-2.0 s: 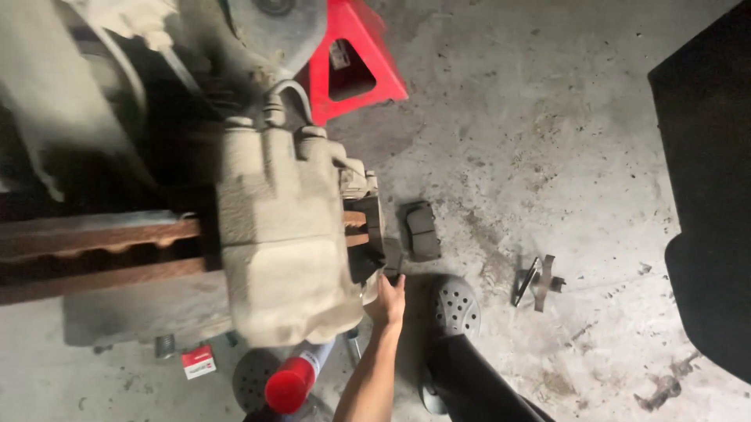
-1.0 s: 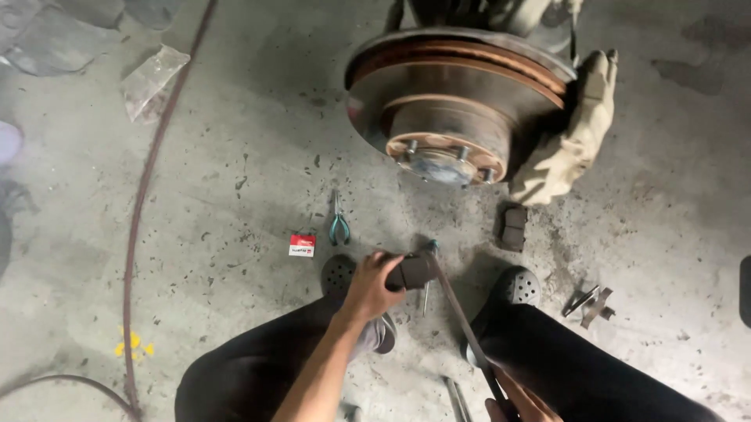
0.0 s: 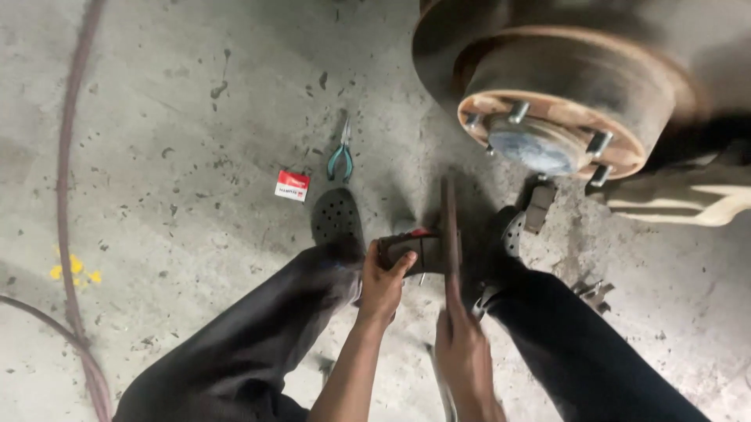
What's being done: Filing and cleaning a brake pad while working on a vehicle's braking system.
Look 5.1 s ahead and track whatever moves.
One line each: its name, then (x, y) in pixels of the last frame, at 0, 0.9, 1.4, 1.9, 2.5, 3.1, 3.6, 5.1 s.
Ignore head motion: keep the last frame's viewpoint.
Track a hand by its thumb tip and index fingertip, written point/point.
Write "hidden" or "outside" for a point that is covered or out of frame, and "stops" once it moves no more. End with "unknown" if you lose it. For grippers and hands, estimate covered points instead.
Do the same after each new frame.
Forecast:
long metal hand file: (452, 264) (449, 316) (431, 252) (441, 294) (417, 247) (422, 258) (425, 273) (425, 248)
left hand: (411, 253)/(399, 242) (409, 251)/(399, 244) (407, 254)/(397, 248) (405, 253)/(395, 248) (406, 252)/(399, 245) (403, 246)/(397, 239) (377, 231)/(388, 244) (403, 221)/(400, 242)
right hand: (444, 326)/(454, 288) (439, 350)/(452, 313) (443, 321)/(445, 280) (443, 327)/(442, 291) (436, 306)/(431, 272) (430, 308)/(429, 274) (429, 325)/(432, 291) (427, 319)/(433, 282)

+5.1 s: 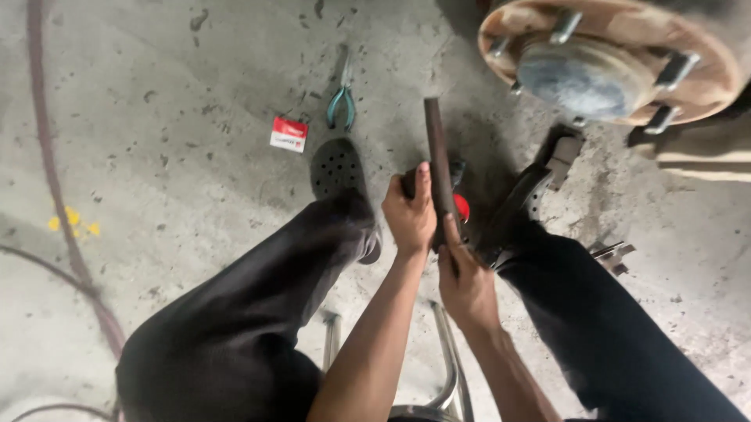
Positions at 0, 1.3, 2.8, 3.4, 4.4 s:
dark grey brake pad: (431, 209) (436, 202) (434, 205) (431, 207) (463, 238)
long metal hand file: (444, 197) (457, 209) (447, 256) (470, 200) (520, 270)
left hand: (420, 166)/(415, 191) (422, 162)/(419, 184) (425, 161)/(418, 184) (419, 169)/(410, 189) (489, 234)/(468, 227)
right hand: (444, 272)/(452, 234) (445, 271)/(456, 234) (441, 283)/(454, 247) (459, 257)/(472, 224) (509, 279)/(528, 250)

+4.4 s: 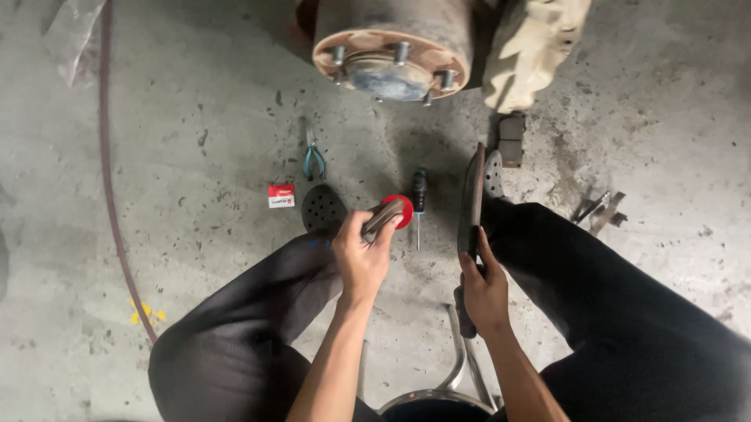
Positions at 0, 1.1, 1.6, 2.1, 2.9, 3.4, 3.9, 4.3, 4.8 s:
dark grey brake pad: (380, 220) (398, 270) (398, 209) (403, 218) (397, 208) (399, 217) stops
long metal hand file: (473, 239) (493, 223) (467, 232) (416, 217) (408, 214) (412, 232) (424, 205) (407, 237) (422, 223)
left hand: (400, 211)/(382, 211) (348, 277)/(320, 269) (374, 209)/(359, 215) (389, 219)/(381, 221) (389, 216)/(383, 219) (391, 221)/(382, 223) (392, 225)/(382, 226) (394, 224)/(385, 222) (397, 221)/(385, 218)
right hand: (462, 249)/(479, 221) (484, 248)/(486, 225) (455, 252)/(475, 223) (425, 260)/(431, 227) (415, 256)/(413, 228) (421, 258)/(425, 227) (420, 263)/(423, 227) (416, 261)/(417, 227) (423, 261)/(429, 228)

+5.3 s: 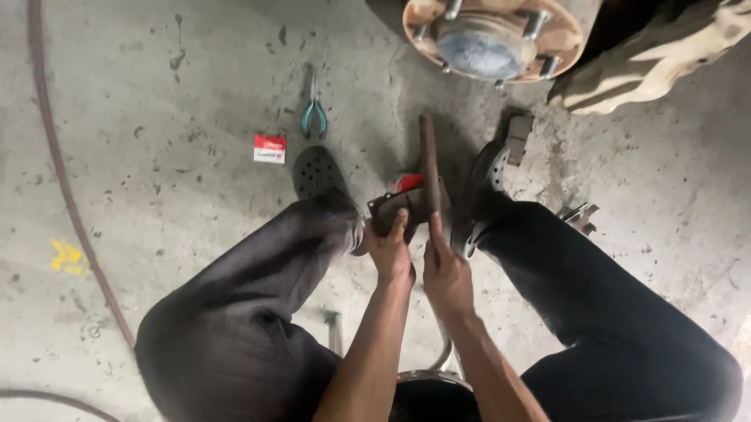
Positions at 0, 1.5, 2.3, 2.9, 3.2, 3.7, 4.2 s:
long metal hand file: (433, 204) (421, 234) (460, 224) (436, 214) (427, 218) (434, 201) (432, 219)
left hand: (400, 221)/(385, 218) (393, 227)/(388, 224) (411, 231)/(396, 225) (412, 231)/(412, 233) stops
right hand: (424, 269)/(432, 233) (430, 267)/(437, 234) (456, 262)/(469, 229) (432, 262)/(438, 231) (430, 263)/(434, 230) stops

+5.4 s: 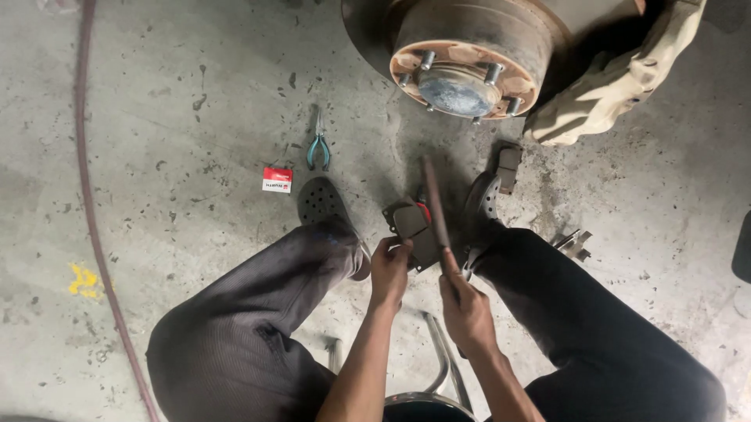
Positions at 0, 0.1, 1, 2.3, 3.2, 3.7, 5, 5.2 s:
long metal hand file: (444, 243) (434, 250) (418, 243) (423, 252) (458, 238) (442, 252) (419, 266) (428, 259)
left hand: (409, 241)/(408, 241) (404, 237)/(407, 238) (404, 236)/(403, 237) (406, 232)/(404, 231) (403, 233)/(401, 232) (388, 222)/(391, 224) (396, 240)/(401, 235) (395, 241)/(402, 238)
right hand: (447, 281)/(455, 250) (439, 284)/(442, 254) (423, 273)/(421, 242) (430, 276)/(430, 244) (450, 267)/(457, 236) (441, 285)/(448, 256) (432, 290)/(433, 259) (435, 291)/(435, 260)

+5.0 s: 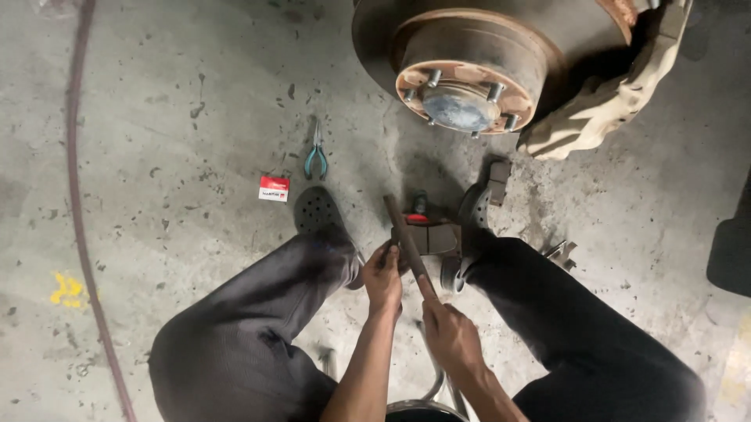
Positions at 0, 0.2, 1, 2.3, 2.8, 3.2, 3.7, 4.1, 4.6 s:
long metal hand file: (419, 270) (427, 263) (426, 276) (427, 270) (431, 276) (443, 249) (437, 270) (446, 253) (450, 246)
right hand: (432, 293)/(432, 263) (435, 295)/(434, 264) (440, 296)/(439, 264) (439, 294)/(447, 262) (433, 294)/(444, 261) (435, 298)/(443, 264) (434, 291)/(438, 271) (438, 302)/(447, 269) (438, 303)/(445, 268)

